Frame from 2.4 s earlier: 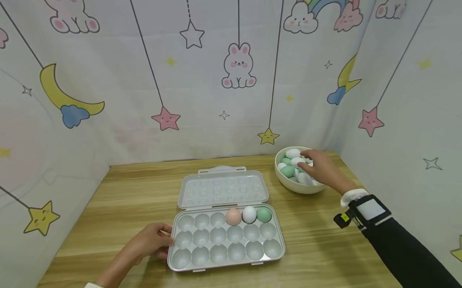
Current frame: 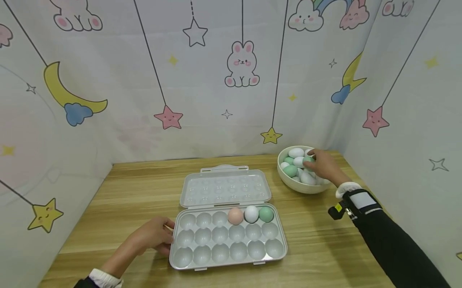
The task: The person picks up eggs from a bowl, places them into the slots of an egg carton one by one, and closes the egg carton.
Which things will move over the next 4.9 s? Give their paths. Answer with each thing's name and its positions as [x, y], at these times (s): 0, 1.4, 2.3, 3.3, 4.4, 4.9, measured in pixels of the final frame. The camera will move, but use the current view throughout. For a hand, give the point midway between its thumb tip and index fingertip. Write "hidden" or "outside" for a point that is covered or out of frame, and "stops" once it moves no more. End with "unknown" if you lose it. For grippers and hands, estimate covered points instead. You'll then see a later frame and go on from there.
green egg: [309, 161] [243, 182] [218, 213] [220, 218] stops
right hand: [300, 158] [236, 181] [211, 211] [212, 216] [247, 183] [286, 166]

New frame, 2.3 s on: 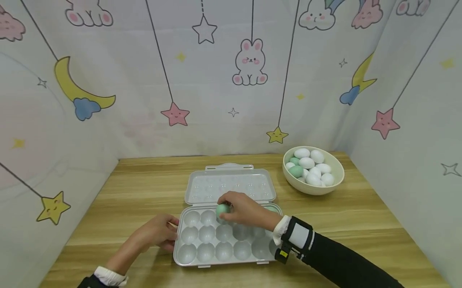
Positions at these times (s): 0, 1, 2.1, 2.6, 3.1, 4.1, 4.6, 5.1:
right hand: [216, 209] [217, 215] [253, 183] [293, 166] [307, 167] [304, 178] [302, 178] [305, 171]

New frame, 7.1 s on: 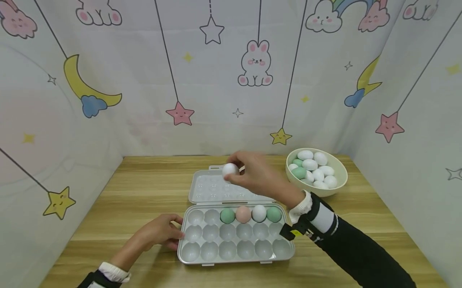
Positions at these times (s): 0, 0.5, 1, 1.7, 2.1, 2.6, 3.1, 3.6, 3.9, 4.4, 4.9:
white egg: [230, 172] [218, 193] [212, 210] [211, 215] stops
right hand: [222, 173] [210, 193] [205, 209] [204, 214] [204, 214] [204, 210] [229, 186] [269, 156] [288, 150] [302, 155] [303, 161]

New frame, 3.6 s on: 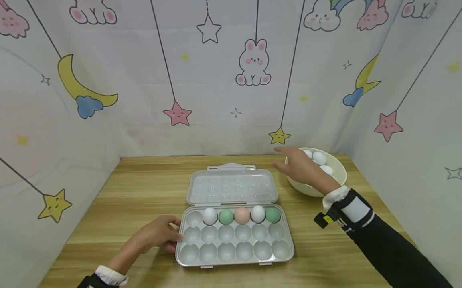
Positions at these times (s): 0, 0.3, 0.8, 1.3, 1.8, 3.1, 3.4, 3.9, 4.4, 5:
white egg: [308, 165] [308, 165] [308, 165] [308, 164] [306, 163] [287, 143] [263, 145] [220, 165] [201, 194] [194, 211]
right hand: [268, 156] [286, 150] [301, 155] [301, 160] [301, 163] [280, 141] [256, 144] [215, 165] [195, 193] [189, 208]

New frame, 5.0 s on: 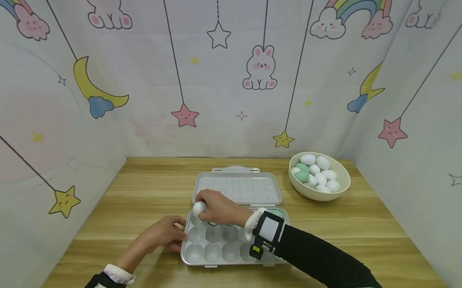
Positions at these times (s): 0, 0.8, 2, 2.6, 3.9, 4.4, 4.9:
right hand: [195, 208] [194, 215] [196, 207] [228, 174] [297, 153] [299, 157] [300, 156]

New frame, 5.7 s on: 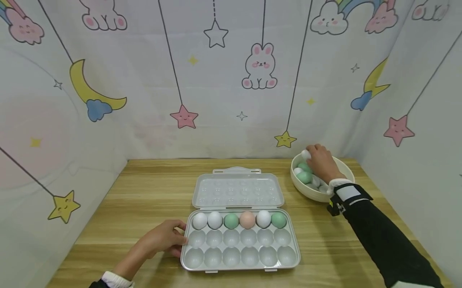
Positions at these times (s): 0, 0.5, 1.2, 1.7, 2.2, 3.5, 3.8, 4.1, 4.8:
white egg: [307, 154] [303, 149] [302, 156] [300, 180] [293, 214] [282, 236] stops
right hand: [302, 154] [297, 149] [296, 154] [294, 178] [285, 209] [276, 233] [276, 233] [277, 229] [300, 192]

